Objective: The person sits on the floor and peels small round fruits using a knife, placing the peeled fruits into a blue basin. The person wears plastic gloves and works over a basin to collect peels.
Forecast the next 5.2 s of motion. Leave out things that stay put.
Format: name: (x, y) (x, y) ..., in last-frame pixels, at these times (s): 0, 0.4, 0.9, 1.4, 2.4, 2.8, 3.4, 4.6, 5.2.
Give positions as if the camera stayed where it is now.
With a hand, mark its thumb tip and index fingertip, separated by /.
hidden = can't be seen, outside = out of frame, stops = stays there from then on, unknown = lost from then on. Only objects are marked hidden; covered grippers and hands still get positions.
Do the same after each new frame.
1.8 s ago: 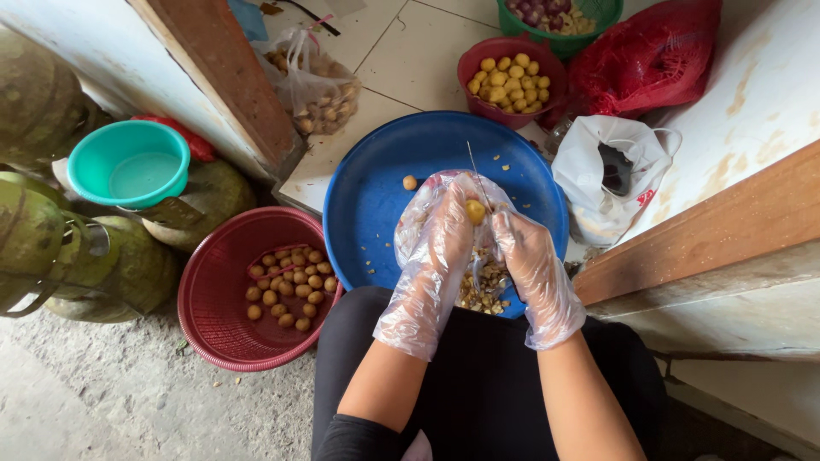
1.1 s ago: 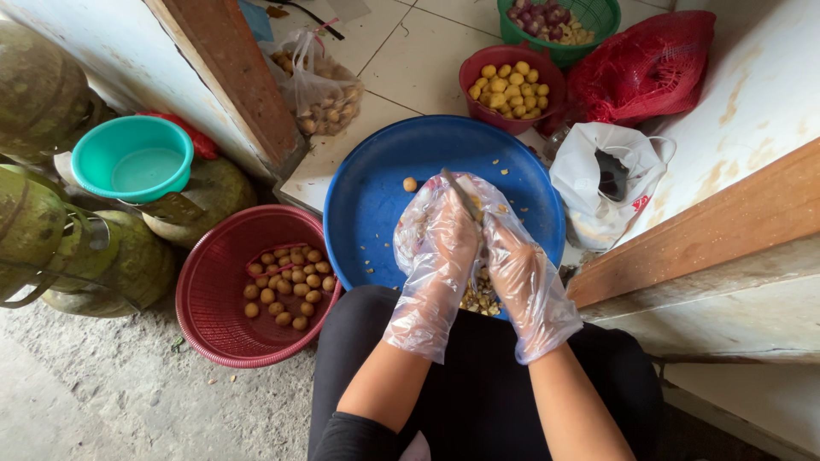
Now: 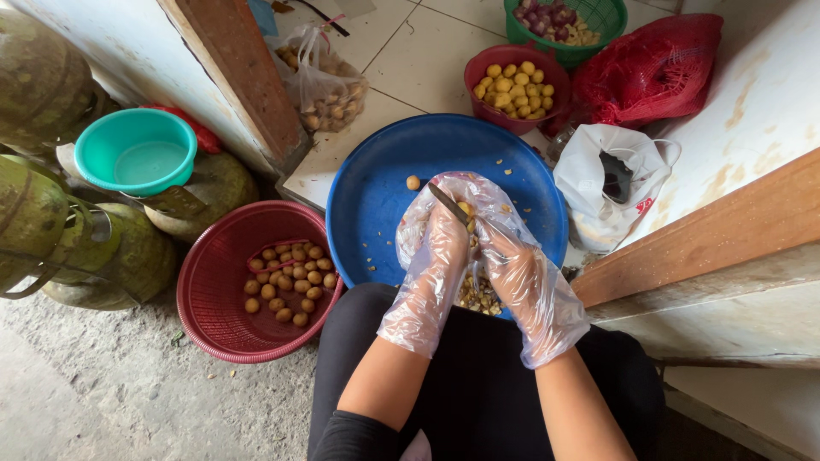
small paring knife: (452, 207) (476, 190) (479, 192) (487, 192) (484, 183) (460, 203) (479, 187) stops
small yellow potato: (464, 211) (482, 221) (488, 226) (484, 219) (489, 213) (474, 204) (488, 217) (489, 219) (484, 210)
left hand: (444, 188)/(463, 196) (456, 192)/(487, 196) (473, 194)/(497, 205) (475, 188)/(494, 202) (479, 184)/(506, 214) (468, 204)/(473, 202) (489, 199)/(503, 220) (480, 206)/(504, 211) (475, 181)/(501, 202)
right hand: (486, 246)/(481, 220) (497, 229)/(493, 217) (498, 231)/(494, 223) (501, 231)/(488, 228) (501, 228)/(489, 228) (491, 245)/(489, 219) (498, 224)/(490, 216) (498, 228)/(493, 242) (497, 227)/(496, 213)

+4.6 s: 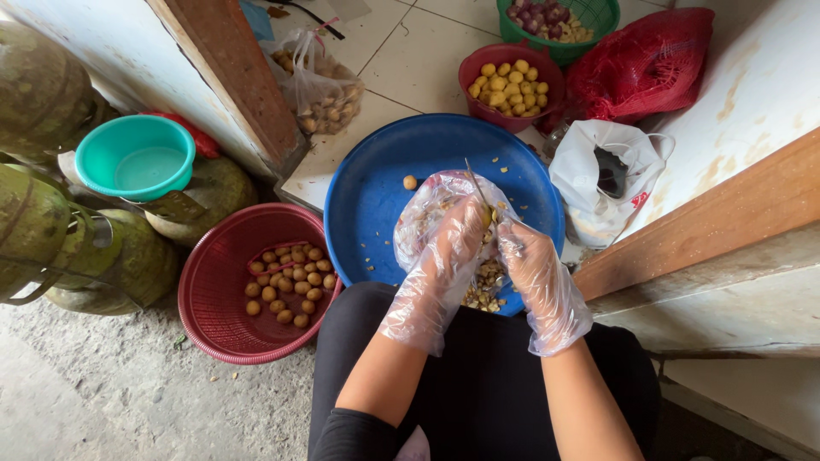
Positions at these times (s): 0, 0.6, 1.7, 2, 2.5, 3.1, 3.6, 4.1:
small paring knife: (478, 188) (477, 185) (467, 193) (491, 174) (483, 168) (472, 193) (500, 177) (478, 186)
left hand: (475, 202)/(501, 207) (471, 178)/(498, 197) (472, 200)/(482, 196) (485, 195)/(493, 197) (489, 191)/(500, 227) (481, 190)/(491, 187) (487, 197)/(497, 202) (493, 213)/(488, 188)
right hand: (495, 224)/(491, 239) (494, 223)/(492, 209) (485, 237)/(486, 211) (499, 221)/(491, 208) (497, 226)/(486, 231) (493, 229)/(487, 213) (513, 225)/(498, 225) (495, 228)/(494, 221)

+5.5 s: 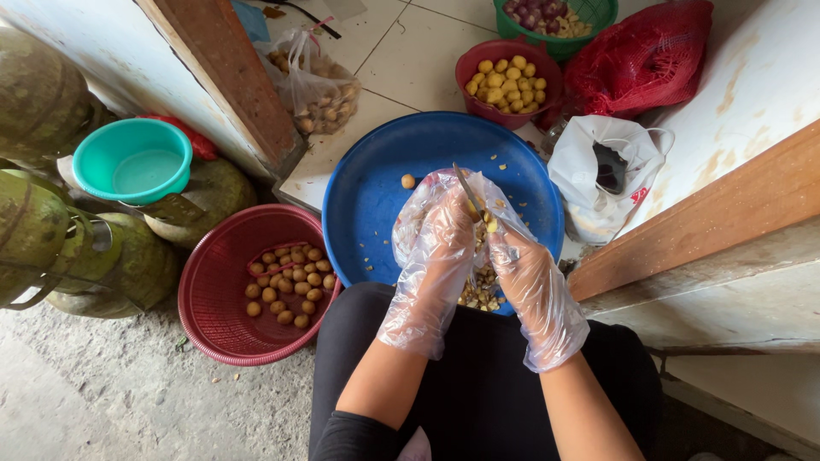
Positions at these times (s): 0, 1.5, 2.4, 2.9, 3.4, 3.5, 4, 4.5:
small paring knife: (468, 192) (488, 179) (464, 192) (474, 176) (460, 192) (464, 190) (459, 191) (453, 195)
small yellow potato: (473, 209) (492, 222) (476, 199) (481, 212) (469, 203) (473, 211) (468, 203) (464, 209)
left hand: (463, 194)/(477, 188) (498, 213)/(497, 211) (463, 187)/(481, 192) (470, 191)/(489, 216) (463, 203)/(475, 197) (475, 215)/(480, 205) (456, 195)/(476, 198) (440, 185)/(462, 190)
right hand: (491, 233)/(486, 218) (504, 225)/(493, 242) (489, 241)/(487, 206) (489, 220)/(480, 220) (484, 234)/(477, 228) (483, 232)/(478, 226) (482, 234)/(479, 215) (476, 234)/(470, 213)

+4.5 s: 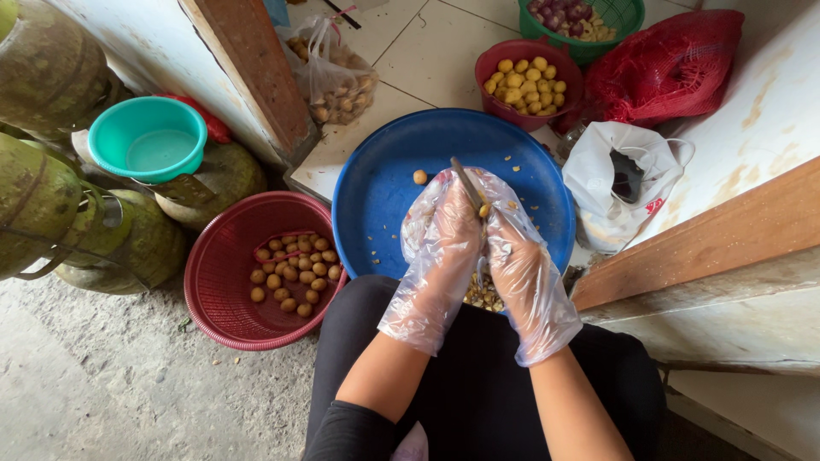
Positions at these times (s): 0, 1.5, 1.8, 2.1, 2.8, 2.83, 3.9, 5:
small paring knife: (469, 188) (501, 175) (481, 185) (475, 189) (484, 185) (487, 183) (458, 207) (478, 197)
small yellow potato: (478, 205) (497, 215) (477, 201) (477, 201) (478, 212) (481, 213) (471, 213) hidden
left hand: (456, 179)/(477, 186) (481, 205)/(502, 214) (462, 180)/(483, 188) (459, 184)/(477, 177) (453, 196)/(478, 201) (458, 197)/(483, 203) (455, 200)/(478, 202) (480, 214)/(488, 213)
right hand: (490, 228)/(485, 208) (509, 219)/(496, 215) (496, 229)/(489, 228) (495, 234)/(491, 236) (496, 237)/(491, 235) (500, 236)/(494, 232) (488, 242)/(485, 224) (492, 245)/(487, 239)

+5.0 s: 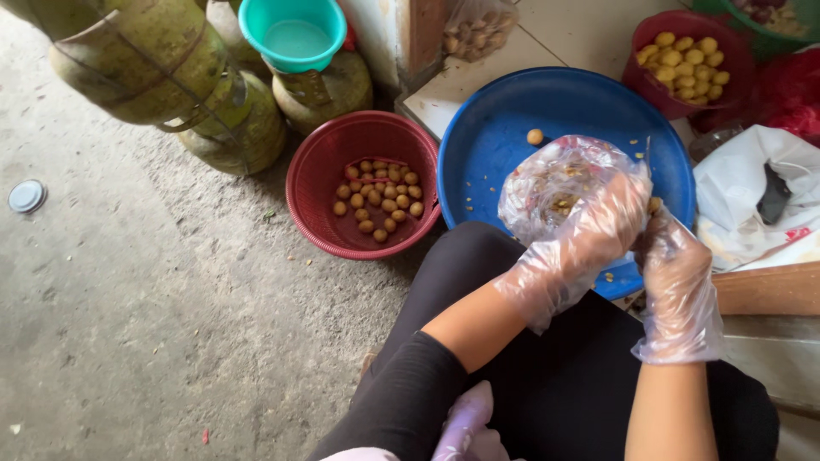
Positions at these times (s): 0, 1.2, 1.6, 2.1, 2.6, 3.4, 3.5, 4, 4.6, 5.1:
small paring knife: (647, 166) (628, 170) (634, 169) (628, 165) (624, 166) (623, 168) (625, 168) (643, 162) (641, 161) (617, 171)
small yellow potato: hidden (625, 195) (629, 189) (634, 193) (622, 178) (615, 185) (621, 185) (650, 186) (654, 189) (635, 178)
left hand: (639, 186)/(642, 189) (634, 181)/(640, 173) (624, 170)/(635, 168) (641, 178)/(643, 187) (624, 158)/(628, 159) (604, 159)/(623, 175) (610, 162)/(614, 170) (651, 174)/(657, 178) (657, 187)/(655, 173) (635, 148)/(648, 170)
right hand: (647, 221)/(635, 215) (641, 220)/(641, 200) (646, 216)/(636, 205) (639, 217)/(629, 206) (630, 218)/(622, 219) (640, 216)/(640, 197) (641, 215)/(641, 194) (649, 212)/(634, 215) (650, 214)/(641, 205) (632, 215)/(619, 215)

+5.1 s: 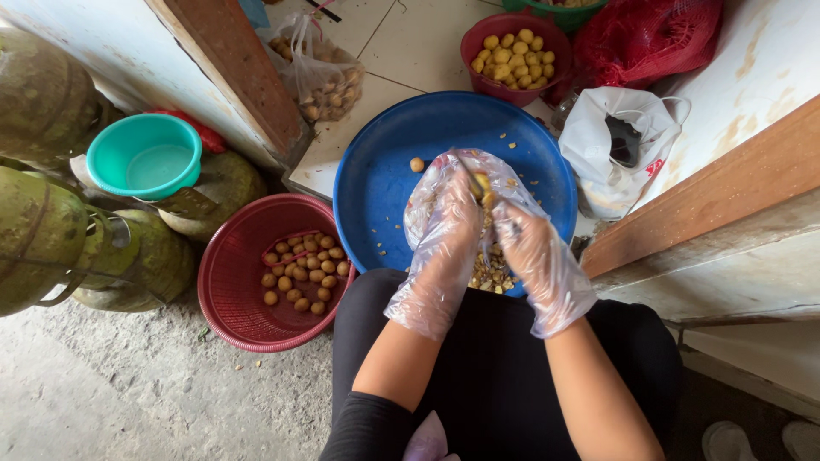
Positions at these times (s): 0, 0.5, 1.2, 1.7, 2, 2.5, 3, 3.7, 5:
small paring knife: (470, 179) (458, 184) (472, 169) (451, 187) (454, 186) (471, 175) (452, 186) (470, 179) (521, 159)
small yellow potato: (479, 184) (468, 190) (472, 206) (465, 200) (464, 202) (473, 195) (468, 185) (483, 193) hidden
left hand: (465, 161)/(489, 173) (465, 180)/(476, 177) (447, 184)/(474, 193) (447, 183)/(469, 190) (446, 185)/(464, 188) (457, 165)/(469, 169) (465, 179)/(471, 176) (466, 177)/(479, 173) (433, 104)/(437, 117)
right hand: (497, 213)/(492, 214) (487, 215)/(485, 202) (489, 206)/(485, 208) (481, 217)/(479, 205) (482, 218)/(478, 205) (489, 207)/(484, 226) (484, 221)/(481, 200) (489, 215)/(485, 219) (532, 192)/(516, 217)

